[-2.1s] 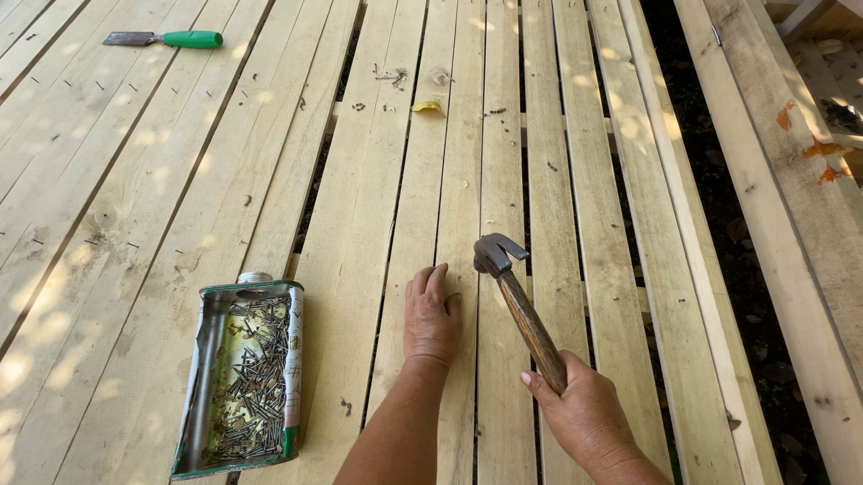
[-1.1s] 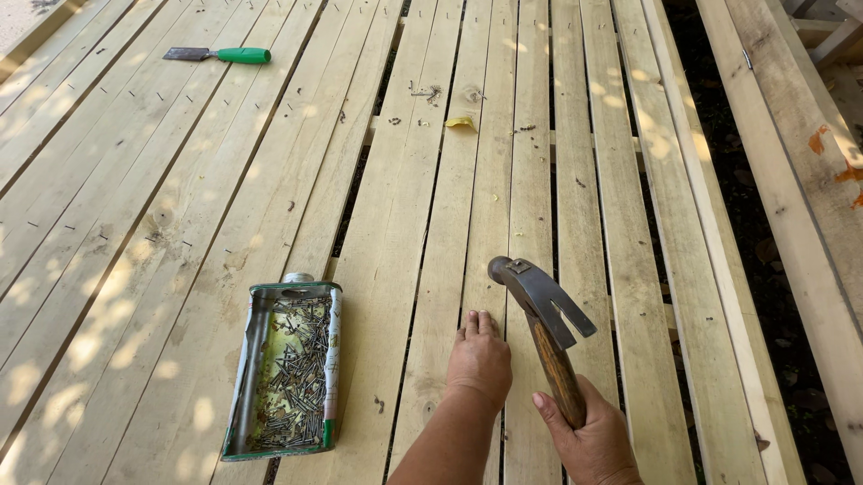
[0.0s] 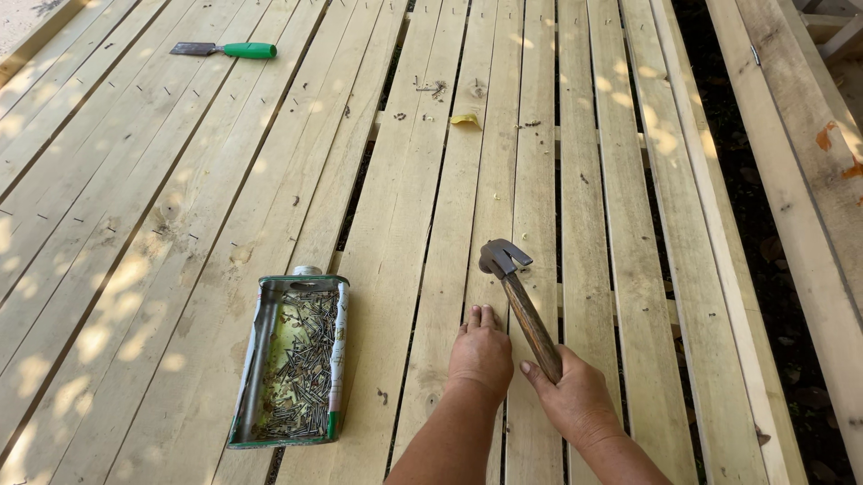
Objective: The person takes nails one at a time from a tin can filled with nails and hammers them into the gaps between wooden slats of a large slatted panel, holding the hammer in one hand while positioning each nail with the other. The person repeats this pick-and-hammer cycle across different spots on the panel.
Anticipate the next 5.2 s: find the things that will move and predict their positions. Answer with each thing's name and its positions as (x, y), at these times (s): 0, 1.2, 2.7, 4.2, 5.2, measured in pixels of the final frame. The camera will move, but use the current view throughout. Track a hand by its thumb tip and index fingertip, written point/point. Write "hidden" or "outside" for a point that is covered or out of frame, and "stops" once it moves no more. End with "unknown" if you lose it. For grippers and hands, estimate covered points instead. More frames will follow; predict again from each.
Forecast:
claw hammer with wooden handle: (520, 302) (533, 376) (543, 314) (537, 308) (518, 308)
left hand: (501, 350)/(490, 312) (471, 341)/(471, 339) (447, 320)/(450, 325) (439, 320)/(441, 324) (442, 326)/(446, 320)
right hand: (523, 366)/(545, 379) (534, 421)/(551, 426) (618, 351)/(610, 344) (543, 365)/(561, 372) (521, 367)/(540, 377)

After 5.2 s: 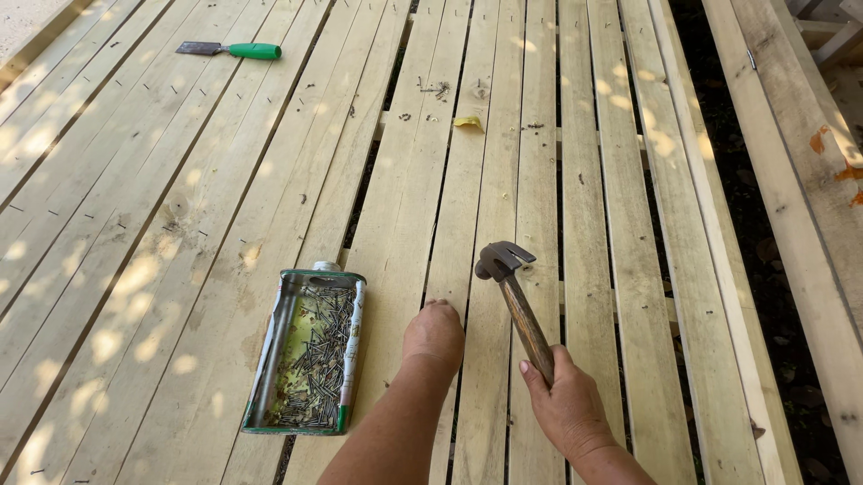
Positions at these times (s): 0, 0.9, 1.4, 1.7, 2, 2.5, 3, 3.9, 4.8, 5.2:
claw hammer with wooden handle: (519, 306) (483, 324) (483, 322) (482, 321) (482, 319) (481, 322) (506, 287) (509, 296) (505, 293) (517, 307)
small steel nail: hidden hidden (312, 318) (318, 317) (325, 325) (336, 287) (422, 265) (448, 268) stops
left hand: (444, 323)/(448, 317) (346, 345)/(355, 329) (320, 318)/(324, 318) (336, 315)/(329, 307) (331, 323)/(331, 307) (340, 287)/(340, 276) (429, 266)/(429, 260) (451, 272)/(451, 271) (452, 274)/(450, 275) (444, 296)/(435, 270)
right hand: (522, 363)/(540, 373) (498, 375)/(519, 378) (497, 375)/(516, 387) (496, 375)/(515, 386) (495, 373)/(514, 384) (494, 376)/(514, 386) (508, 340)/(527, 348) (513, 351)/(532, 360) (514, 350)/(534, 358) (528, 370)/(547, 377)

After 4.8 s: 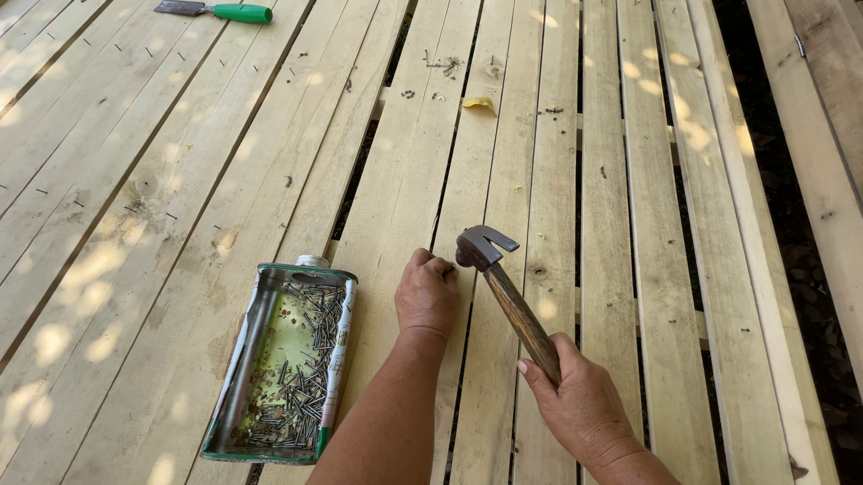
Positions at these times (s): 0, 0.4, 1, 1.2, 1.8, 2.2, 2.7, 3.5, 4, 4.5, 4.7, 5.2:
claw hammer with wooden handle: (511, 296) (523, 311) (517, 306) (509, 300) (528, 276) (491, 289) (500, 300) (509, 293) stops
cut-open tin can of nails: (286, 362) (286, 362) (286, 362) (286, 362) (286, 362) (286, 362) (286, 362) (286, 362) (286, 362) (256, 353) (257, 353) (227, 368)
left hand: (453, 272)/(451, 272) (443, 296)/(434, 267) (458, 355)/(462, 311) (460, 353)/(462, 311) (457, 351)/(461, 309) (463, 350)/(461, 309) (460, 353)/(461, 311) (387, 320)/(398, 300) (346, 315)/(344, 311) (291, 310)/(293, 303) (309, 322)/(303, 296) (254, 319)/(254, 307)
right hand: (519, 360)/(540, 369) (532, 382)/(553, 390) (518, 372)/(538, 372) (512, 367)/(531, 367) (514, 349)/(532, 360) (493, 354)/(513, 362) (499, 361)/(519, 371) (506, 354)/(525, 372) stops

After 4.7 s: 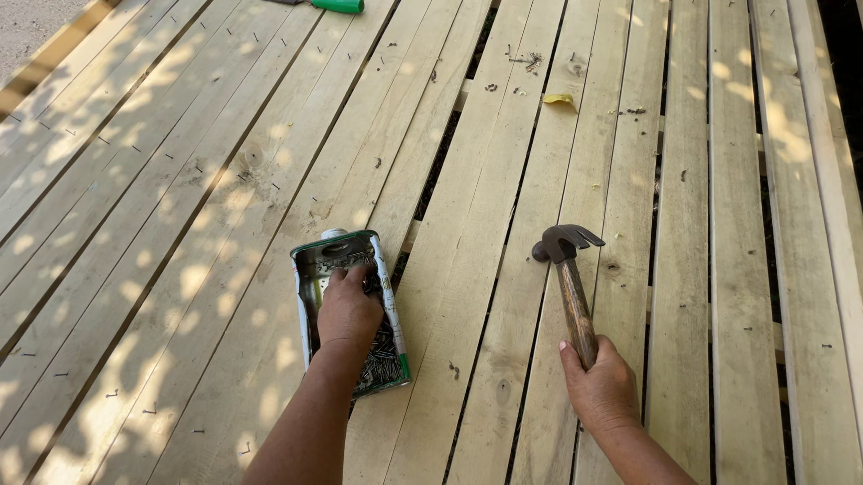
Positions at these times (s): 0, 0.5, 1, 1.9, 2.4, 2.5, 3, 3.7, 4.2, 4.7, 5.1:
claw hammer with wooden handle: (572, 287) (571, 288) (571, 287) (569, 296) (572, 299) (571, 301) (556, 305) (519, 279) (531, 274) (529, 268) (515, 270)
cut-open tin can of nails: (351, 314) (322, 324) stops
small steel nail: hidden (328, 288) (328, 285) (471, 238) (472, 246) (473, 246) (477, 244) stops
left hand: (375, 296)/(371, 271) (327, 287)/(328, 277) (325, 283)/(331, 273) (469, 238)/(471, 238) (468, 245)/(469, 248) (470, 245)/(470, 246) (473, 242)/(474, 245) (475, 249)/(477, 250) (473, 254)/(469, 241) (468, 326)/(476, 290) (475, 323)/(479, 290)
right hand: (562, 342)/(578, 359) (562, 344)/(577, 364) (561, 345)/(575, 364) (557, 353)/(575, 373) (561, 358)/(581, 373) (561, 357)/(578, 375) (552, 365)/(570, 380) (526, 343)/(549, 354) (533, 337)/(558, 343) (533, 334)/(561, 344) (520, 328)/(548, 338)

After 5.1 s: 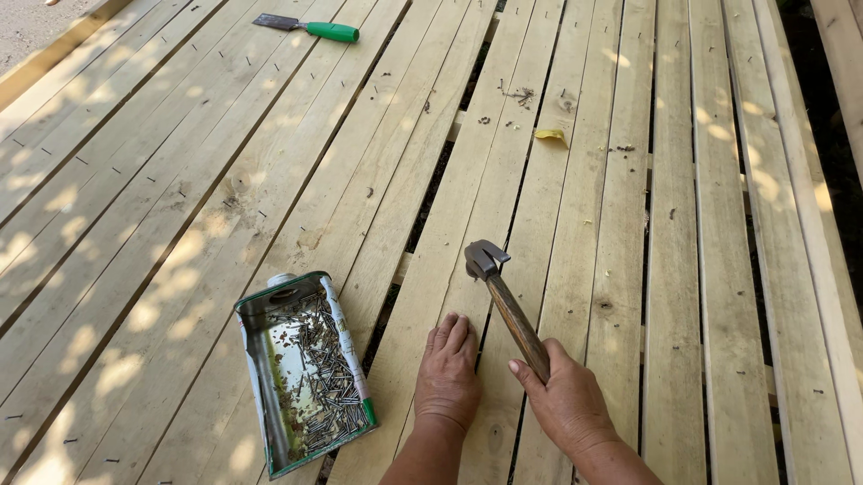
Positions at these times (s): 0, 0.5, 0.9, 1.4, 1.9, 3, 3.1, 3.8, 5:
small steel nail: hidden hidden hidden hidden hidden (299, 324) (303, 317) (409, 285) (432, 269)
left hand: (464, 355)/(469, 320) (466, 358)/(470, 321) (466, 356)/(469, 320) (445, 336)/(452, 332) (339, 340)/(342, 322) (307, 324)/(316, 308) (317, 316)/(324, 299) (409, 281)/(412, 279) (432, 270)/(429, 272)
right hand: (511, 362)/(539, 373) (513, 361)/(540, 369) (511, 361)/(537, 368) (510, 363)/(535, 376) (513, 359)/(538, 371) (514, 359)/(538, 374) (514, 359)/(539, 374) (514, 362)/(536, 384) (510, 374)/(533, 395)

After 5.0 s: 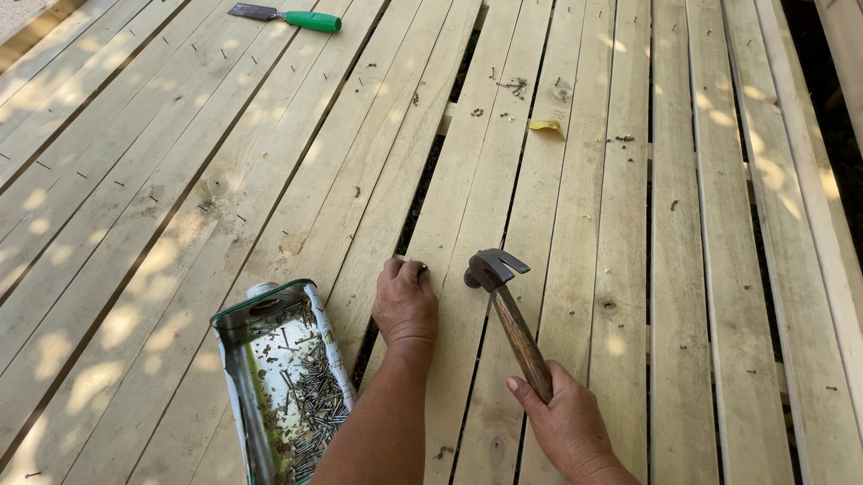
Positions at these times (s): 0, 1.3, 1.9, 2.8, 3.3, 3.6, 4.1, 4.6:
claw hammer with wooden handle: (510, 314) (474, 298) (476, 286) (461, 301) (465, 296) (466, 298) (481, 295) (489, 297)
left hand: (425, 271)/(422, 272) (418, 332)/(423, 310) (421, 334)/(427, 309) (424, 333)/(429, 310) (425, 331)/(429, 309) (421, 332)/(427, 309) (410, 322)/(416, 308) (384, 335)/(390, 323)
right hand: (508, 377)/(533, 398) (478, 361)/(508, 372) (466, 346)/(494, 356) (461, 359)/(489, 368) (468, 358)/(500, 369) (468, 364)/(497, 380) (480, 365)/(507, 380) (496, 380)/(529, 409)

